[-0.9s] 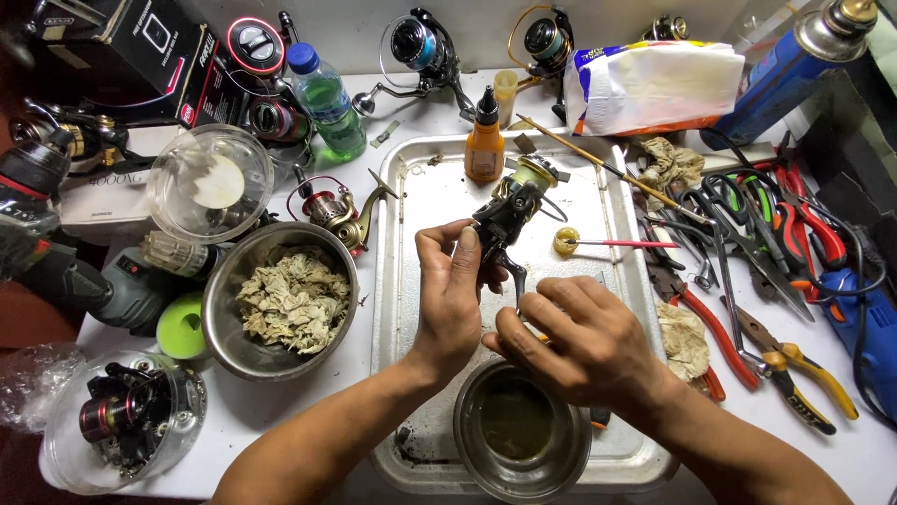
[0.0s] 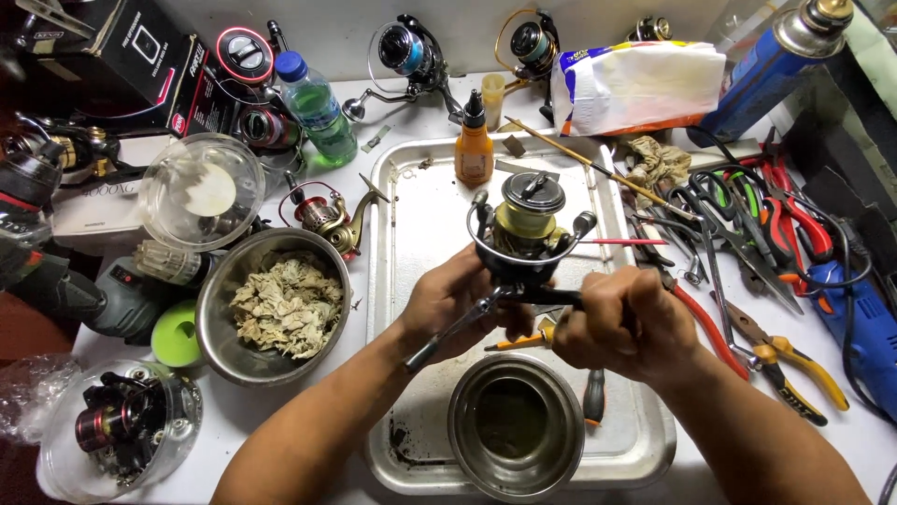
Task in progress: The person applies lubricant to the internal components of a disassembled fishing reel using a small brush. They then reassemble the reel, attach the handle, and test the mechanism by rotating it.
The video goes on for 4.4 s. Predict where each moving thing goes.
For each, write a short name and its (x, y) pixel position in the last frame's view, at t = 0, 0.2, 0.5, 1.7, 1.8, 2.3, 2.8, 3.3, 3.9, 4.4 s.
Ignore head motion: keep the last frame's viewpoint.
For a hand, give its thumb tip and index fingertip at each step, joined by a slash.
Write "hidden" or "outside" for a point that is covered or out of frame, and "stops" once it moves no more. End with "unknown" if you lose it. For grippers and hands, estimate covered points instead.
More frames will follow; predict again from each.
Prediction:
black spinning reel with gold spool: (527, 245) (580, 198) (605, 176) (563, 196) (552, 202) (557, 203) (572, 200) (569, 203) (566, 196) (548, 212)
left hand: (485, 247)/(525, 244) (470, 211)/(508, 259) (488, 289)/(493, 268) (484, 311)/(486, 303) (488, 330)/(488, 323) (504, 348)/(490, 340) (501, 328)/(478, 328) (473, 247)/(463, 259) (499, 311)/(503, 308) (460, 233)/(445, 247)
right hand: (660, 266)/(629, 351) (721, 230)/(670, 319) (716, 203)/(672, 278) (622, 212)/(613, 287) (622, 216)/(617, 288) (627, 241)/(618, 303) (633, 231)/(626, 295) (659, 240)/(642, 305) (633, 206)/(621, 278) (630, 205)/(618, 280)

